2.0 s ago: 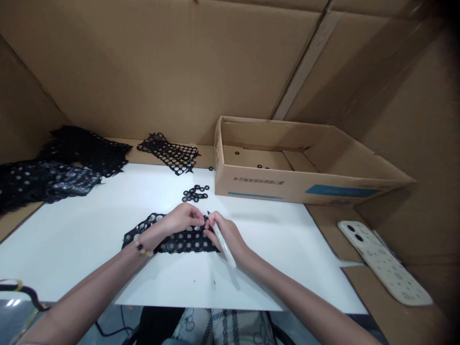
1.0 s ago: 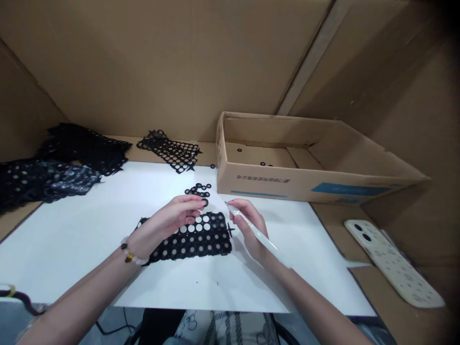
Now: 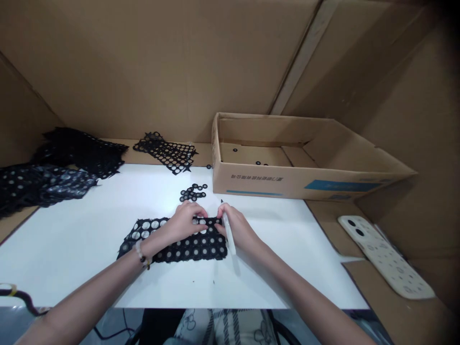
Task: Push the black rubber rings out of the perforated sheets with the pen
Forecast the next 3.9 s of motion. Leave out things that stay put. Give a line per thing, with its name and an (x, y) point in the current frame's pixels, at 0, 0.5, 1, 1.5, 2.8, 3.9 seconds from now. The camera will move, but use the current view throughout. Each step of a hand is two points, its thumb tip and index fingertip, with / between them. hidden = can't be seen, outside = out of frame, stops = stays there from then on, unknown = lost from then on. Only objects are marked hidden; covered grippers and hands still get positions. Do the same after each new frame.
black perforated rubber sheet: (175, 241) (175, 237) (176, 235) (176, 235) stops
white pen: (229, 230) (244, 233) (242, 230) (243, 227) (236, 226) (234, 223)
left hand: (208, 225)/(207, 221) (206, 216)/(200, 220) (208, 214)/(207, 219) (208, 214)/(209, 214) (205, 213)/(200, 206) (202, 218)/(192, 223)
right hand: (220, 225)/(220, 219) (221, 217)/(216, 213) (219, 217)/(215, 213) (219, 216)/(216, 216) (218, 215)/(217, 219) (220, 212)/(218, 219)

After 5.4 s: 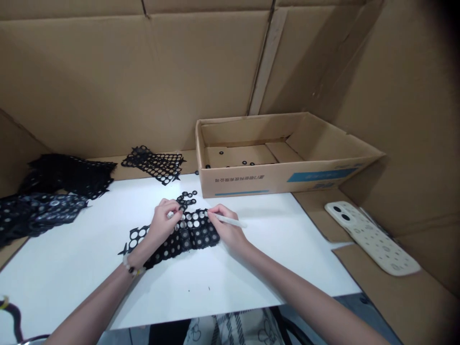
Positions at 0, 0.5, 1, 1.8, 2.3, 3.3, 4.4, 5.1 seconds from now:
black perforated rubber sheet: (172, 237) (173, 238) (173, 239) (171, 239) (171, 239) (171, 239) (180, 229) (175, 235)
white pen: (226, 219) (227, 221) (228, 222) (233, 222) (234, 223) (229, 228) (238, 212) (235, 228)
small black rubber ring: (180, 210) (170, 204) hidden hidden hidden hidden hidden hidden
left hand: (182, 210)/(178, 220) (176, 205)/(175, 209) (201, 231)/(201, 217) (197, 217)/(190, 227) (198, 217)/(195, 226) (199, 216)/(197, 218) (182, 208)/(179, 219) (205, 230)/(202, 224)
right hand: (210, 213)/(210, 219) (209, 213)/(209, 219) (205, 221)/(205, 222) (208, 217)/(209, 218) (209, 216)/(210, 217) (207, 216)/(206, 220) (219, 204)/(219, 209) (208, 223)/(209, 224)

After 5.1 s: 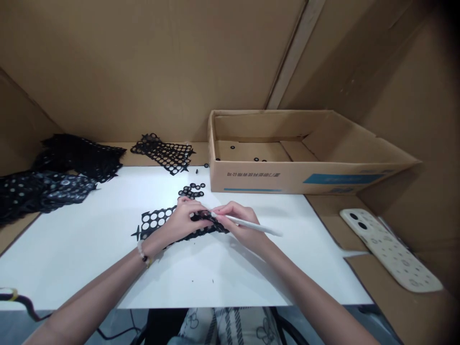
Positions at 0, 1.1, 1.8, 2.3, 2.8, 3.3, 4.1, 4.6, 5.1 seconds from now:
white pen: (247, 224) (246, 224) (247, 224) (247, 223) (242, 230) (244, 230) (248, 214) (246, 216) (252, 220)
left hand: (213, 223)/(209, 217) (205, 208)/(201, 211) (205, 208)/(200, 212) (206, 210)/(202, 213) (207, 212)/(203, 216) (209, 216)/(208, 213) (193, 200)/(191, 213) (191, 198)/(192, 188) (204, 210)/(195, 213)
right hand: (218, 216)/(219, 218) (220, 213)/(222, 215) (220, 212)/(222, 215) (219, 212)/(222, 215) (216, 214)/(218, 219) (219, 212)/(220, 218) (230, 201)/(229, 206) (222, 207)/(224, 212) (226, 206)/(228, 210)

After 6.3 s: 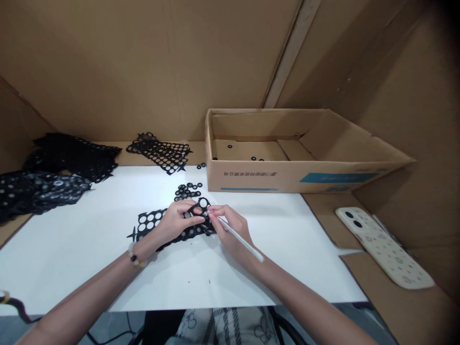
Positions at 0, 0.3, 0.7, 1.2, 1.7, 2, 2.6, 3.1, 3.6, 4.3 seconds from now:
black perforated rubber sheet: (177, 225) (178, 226) (177, 225) (177, 225) (175, 226) (175, 225) (129, 207) outside (166, 228) (167, 229)
white pen: (238, 237) (239, 234) (239, 231) (237, 233) (236, 236) (236, 236) (228, 227) (223, 225) stops
left hand: (207, 217)/(199, 221) (206, 215)/(204, 214) (205, 214)/(202, 210) (207, 219)/(205, 216) (198, 211)/(188, 210) (199, 212)/(192, 221) (113, 185)/(115, 190) unknown
right hand: (213, 215)/(212, 221) (214, 213)/(214, 219) (214, 213)/(214, 219) (213, 214)/(213, 220) (211, 216)/(212, 222) (210, 216)/(210, 221) (215, 210)/(211, 212) (233, 212)/(216, 206) (204, 207)/(203, 213) (208, 207)/(206, 215)

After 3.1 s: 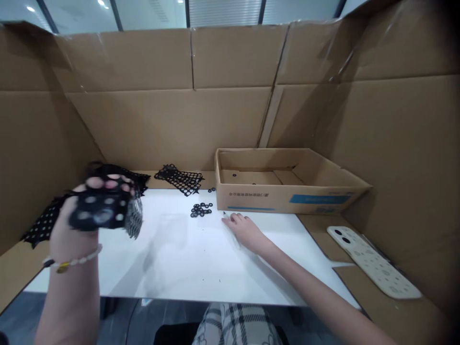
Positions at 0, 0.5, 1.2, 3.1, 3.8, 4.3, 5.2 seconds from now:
black perforated rubber sheet: (115, 204) (187, 233) (189, 234) (195, 230) (192, 225) (211, 238) (192, 250)
small black rubber ring: hidden hidden hidden hidden (161, 191) (195, 203) hidden
left hand: (92, 182)/(109, 187) (213, 229)/(213, 235) (215, 225)/(214, 234) outside (163, 192)/(163, 187) (200, 206)/(201, 203) (193, 240)/(195, 233)
right hand: (240, 225)/(225, 221) (216, 218)/(215, 224) (220, 219)/(218, 226) (211, 234)/(210, 242) (202, 208)/(208, 215) (228, 200)/(222, 208) (249, 254)/(233, 249)

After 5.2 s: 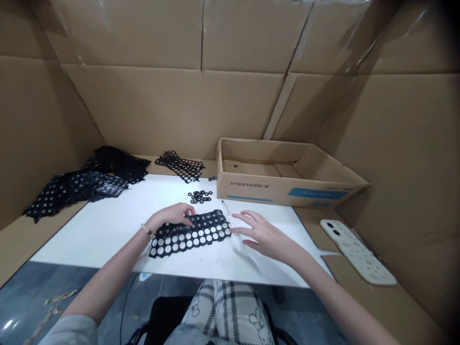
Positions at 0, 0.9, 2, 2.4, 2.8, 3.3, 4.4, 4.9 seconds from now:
black perforated rubber sheet: (190, 233) (190, 207) (188, 238) (188, 235) (189, 235) (192, 234) stops
white pen: (229, 217) (229, 217) (229, 217) (231, 213) (243, 205) (244, 218) stops
left hand: (193, 224)/(194, 218) (177, 202)/(188, 196) (216, 213)/(213, 213) (205, 195)/(202, 197) (210, 200)/(207, 200) (215, 206)/(211, 210) (216, 206)/(215, 208) (220, 212)/(218, 212)
right hand: (245, 239)/(231, 233) (206, 209)/(201, 203) (223, 200)/(220, 194) (231, 217)/(224, 211) (235, 204)/(224, 198) (226, 208)/(222, 205) stops

